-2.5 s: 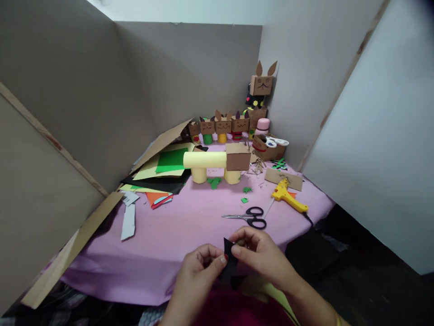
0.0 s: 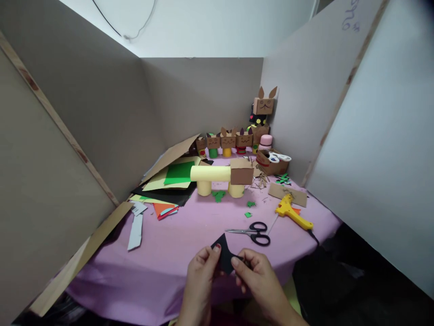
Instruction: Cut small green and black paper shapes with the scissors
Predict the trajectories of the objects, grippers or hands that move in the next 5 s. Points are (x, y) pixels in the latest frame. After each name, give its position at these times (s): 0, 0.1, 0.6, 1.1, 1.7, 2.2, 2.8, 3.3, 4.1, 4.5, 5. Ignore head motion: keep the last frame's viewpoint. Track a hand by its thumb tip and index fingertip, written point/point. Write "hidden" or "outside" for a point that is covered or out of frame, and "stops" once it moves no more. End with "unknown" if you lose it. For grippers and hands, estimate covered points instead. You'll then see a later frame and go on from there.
black-handled scissors: (250, 233) (250, 233) (250, 233) (245, 233) (243, 233) (234, 221) (236, 217) (238, 222) (240, 220) (236, 218) (231, 251)
black paper piece: (224, 254) (226, 254) (233, 259) (205, 223) (176, 210) (198, 219) (209, 225) (212, 224) (217, 226) (212, 222) (192, 214)
left hand: (223, 244)/(222, 261) (225, 246)/(223, 264) (230, 247)/(230, 264) (206, 221)/(202, 231) (177, 208)/(172, 218) (198, 217)/(191, 231) (210, 223)/(205, 235) (215, 225)/(209, 239) (209, 222)/(208, 232) (217, 227)/(212, 246) (198, 219)/(190, 237)
right hand: (231, 257)/(236, 273) (233, 254)/(236, 270) (234, 249)/(238, 264) (255, 239)/(243, 230) (251, 241)/(242, 233) (236, 227)/(226, 219) (224, 228)/(230, 211) (223, 233)/(232, 214) (224, 231)/(234, 215) (222, 228)/(230, 213) (229, 265)/(221, 252)

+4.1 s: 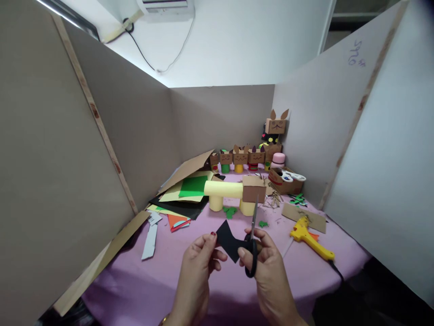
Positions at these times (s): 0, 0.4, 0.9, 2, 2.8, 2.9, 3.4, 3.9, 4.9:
black-handled scissors: (252, 237) (248, 235) (243, 268) (244, 270) (243, 271) (243, 271) (245, 269) (245, 268) (258, 253)
black paper piece: (230, 241) (225, 237) (207, 226) (214, 231) (215, 232) (215, 232) (221, 238) (224, 242) (218, 244)
left hand: (222, 236)/(221, 246) (230, 242)/(224, 261) (212, 232)/(204, 249) (219, 238)/(212, 251) (220, 239)/(213, 253) (221, 239)/(214, 253) (228, 246)/(223, 258) (232, 249)/(229, 263) (225, 248)/(219, 263)
right hand: (236, 246)/(247, 232) (235, 244)/(243, 230) (241, 283)/(233, 270) (237, 287)/(232, 272) (236, 290)/(233, 275) (236, 291)/(232, 274) (236, 280)/(233, 271) (237, 278)/(232, 269) (267, 263)/(259, 247)

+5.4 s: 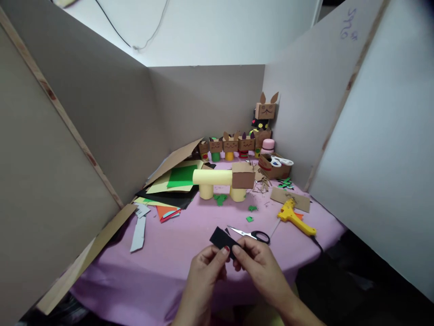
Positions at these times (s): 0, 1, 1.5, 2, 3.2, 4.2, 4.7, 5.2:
black-handled scissors: (250, 235) (250, 235) (250, 235) (250, 238) (219, 293) (235, 274) stops
black paper piece: (224, 242) (234, 249) (233, 266) (216, 244) hidden (213, 242) stops
left hand: (228, 245)/(224, 261) (235, 265)/(232, 280) (237, 265)/(231, 281) (218, 245)/(214, 251) unknown
right hand: (233, 245)/(237, 261) (241, 238)/(245, 253) (235, 250)/(241, 266) (256, 244)/(249, 239) outside/(210, 302) (244, 273)/(227, 283) (245, 271)/(229, 281) (248, 272)/(232, 288)

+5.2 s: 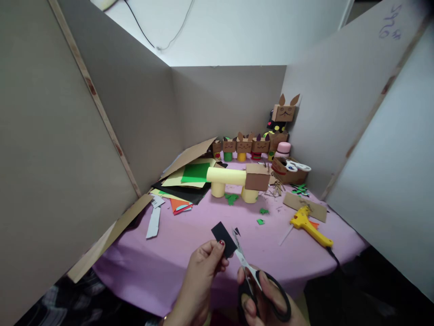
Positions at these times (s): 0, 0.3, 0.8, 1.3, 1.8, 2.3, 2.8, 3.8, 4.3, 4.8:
black-handled scissors: (249, 272) (249, 273) (249, 269) (249, 267) (249, 264) (265, 240) (267, 237) stops
black paper piece: (224, 239) (224, 239) (229, 245) (232, 247) (232, 248) (228, 241) (239, 243) (249, 256) (246, 252) (245, 247)
black paper rectangle: hidden hidden hidden hidden hidden hidden (224, 232) (205, 215) stops
left hand: (227, 241)/(226, 256) (227, 242)/(226, 257) (232, 246)/(230, 264) (236, 250)/(234, 264) (236, 251)/(233, 265) (233, 246)/(230, 250) (224, 233)/(224, 243) (236, 269)/(250, 269) (246, 254)/(242, 258) (245, 249)/(236, 251)
right hand: (258, 271)/(241, 284) (257, 271)/(240, 283) (258, 269)/(240, 280) (255, 264)/(246, 279) (254, 261)/(245, 268) (271, 248)/(264, 242) (238, 248)/(243, 265) (250, 251)/(251, 261) (251, 249)/(249, 263) (251, 244)/(247, 257)

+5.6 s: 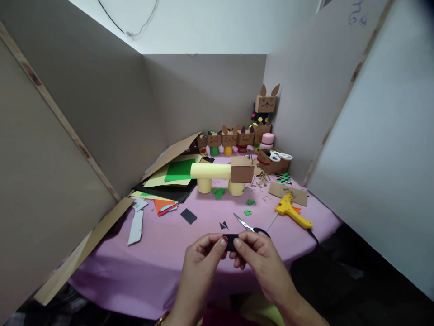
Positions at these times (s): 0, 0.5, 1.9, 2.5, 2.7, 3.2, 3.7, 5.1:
black paper piece: (231, 242) (230, 243) (231, 245) (229, 249) (230, 249) (229, 262) (231, 261) (226, 244)
left hand: (228, 241)/(231, 243) (229, 242)/(227, 234) (227, 246)/(232, 237) (226, 245)/(230, 253) (226, 249)/(232, 235) (236, 273)/(239, 251) (230, 268)/(235, 252) (229, 247)/(229, 259)
right hand: (232, 239)/(233, 252) (231, 238)/(231, 251) (230, 240)/(233, 248) (229, 244)/(231, 253) (229, 242)/(232, 251) (229, 256)/(230, 260) (231, 251)/(231, 256) (231, 246)/(235, 259)

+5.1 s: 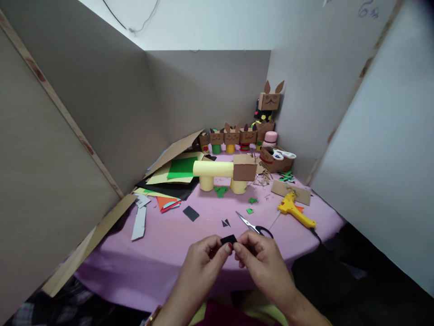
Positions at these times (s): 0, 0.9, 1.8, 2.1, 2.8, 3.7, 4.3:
left hand: (231, 244)/(231, 256) (227, 244)/(227, 260) (222, 239)/(222, 257) (227, 245)/(227, 261) (229, 245)/(225, 262) (222, 242)/(222, 232) (224, 250)/(225, 228)
right hand: (234, 244)/(237, 256) (233, 239)/(235, 252) (236, 235)/(240, 247) (236, 236)/(236, 252) (230, 241)/(234, 256) (230, 246)/(229, 252) (233, 241)/(235, 256)

